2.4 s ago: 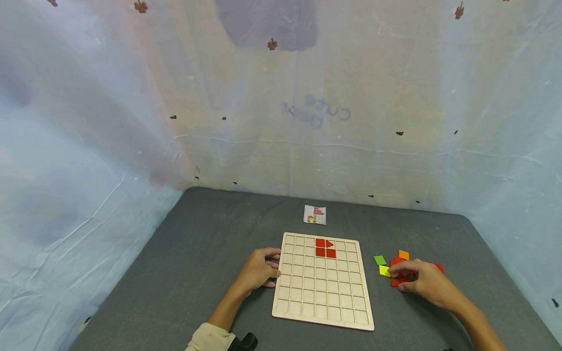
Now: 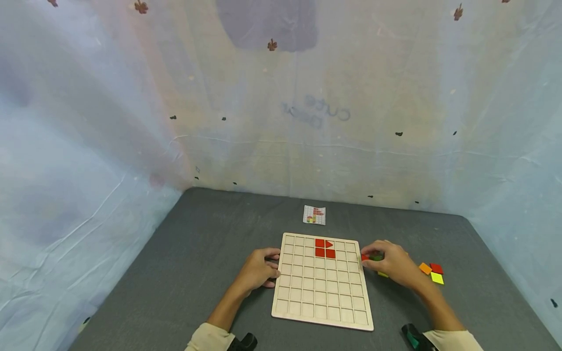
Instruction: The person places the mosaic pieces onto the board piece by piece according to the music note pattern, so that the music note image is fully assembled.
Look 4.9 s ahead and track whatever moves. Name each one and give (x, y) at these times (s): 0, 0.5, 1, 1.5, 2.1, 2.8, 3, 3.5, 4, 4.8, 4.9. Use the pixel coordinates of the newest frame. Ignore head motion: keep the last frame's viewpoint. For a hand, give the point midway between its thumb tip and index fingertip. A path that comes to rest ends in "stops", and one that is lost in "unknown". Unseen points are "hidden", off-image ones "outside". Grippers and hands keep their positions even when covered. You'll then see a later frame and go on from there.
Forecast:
red triangle tile: (365, 257) (352, 252) (344, 252) (341, 253) stops
right hand: (358, 260) (345, 255) (337, 255) (335, 255) (335, 255) (356, 250) (364, 250) (382, 256) (395, 261) stops

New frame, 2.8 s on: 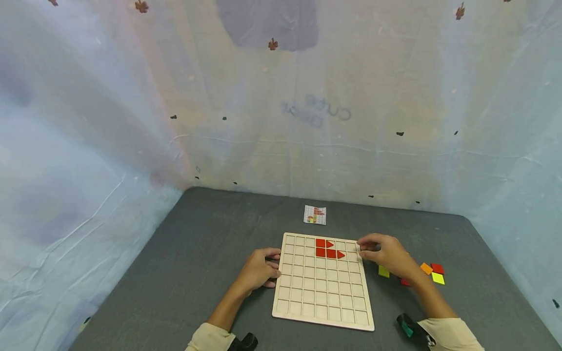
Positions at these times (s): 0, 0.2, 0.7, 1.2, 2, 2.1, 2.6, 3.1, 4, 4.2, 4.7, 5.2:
red square tile: (400, 262) (400, 262) (400, 262) (400, 262) (399, 259) (399, 259) (399, 258) (398, 257) (370, 255) (362, 253) (345, 250) (332, 252)
right hand: (356, 250) (364, 250) (383, 256) (396, 261) (397, 260) (398, 260) (398, 261) (396, 261) (366, 258) (359, 256) (342, 253) (329, 256)

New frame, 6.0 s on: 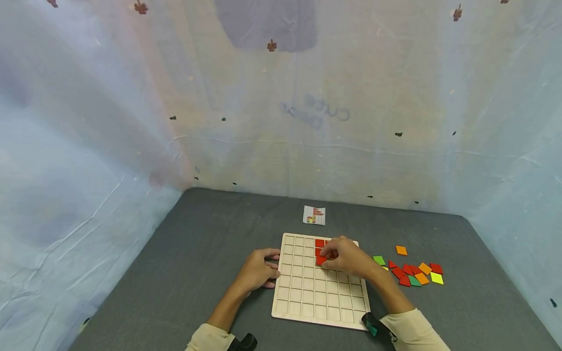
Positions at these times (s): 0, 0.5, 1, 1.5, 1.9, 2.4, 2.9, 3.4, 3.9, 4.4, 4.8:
right hand: (317, 263) (318, 265) (319, 263) (339, 259) (358, 260) (381, 266) (394, 271) (393, 273) (393, 273) (395, 277) (391, 274)

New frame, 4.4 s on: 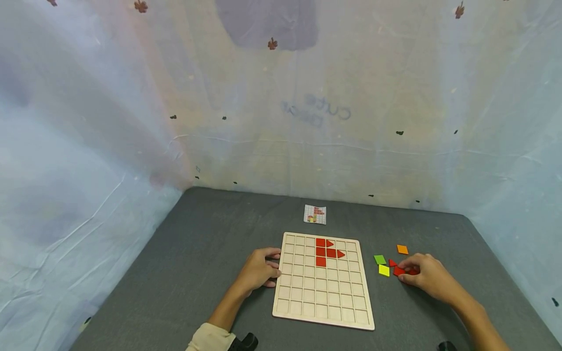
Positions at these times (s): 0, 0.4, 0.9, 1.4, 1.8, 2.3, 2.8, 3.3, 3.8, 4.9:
red square tile: (399, 271) (396, 269) (380, 265) (363, 259) (352, 258) (338, 257) (333, 260) stops
right hand: (396, 276) (392, 273) (375, 268) (359, 263) (348, 261) (335, 259) (330, 263) (330, 265) (333, 263) (387, 260)

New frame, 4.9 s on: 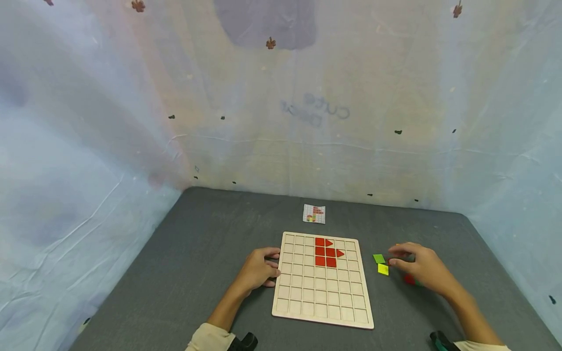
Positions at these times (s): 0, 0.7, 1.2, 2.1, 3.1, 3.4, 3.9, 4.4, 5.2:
right hand: (386, 259) (412, 266) (414, 270) (406, 270) (406, 271) (409, 270) (413, 270) (415, 272) (436, 262)

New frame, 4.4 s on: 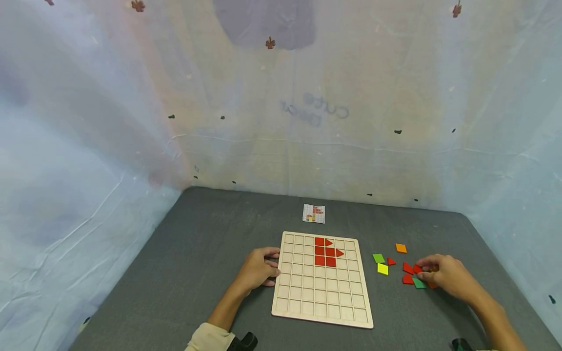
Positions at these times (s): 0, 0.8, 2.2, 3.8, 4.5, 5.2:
red square tile: hidden hidden (443, 267) (361, 259) (346, 262) (342, 263)
right hand: (415, 272) (436, 262) (443, 270) (357, 260) (341, 263) (341, 262)

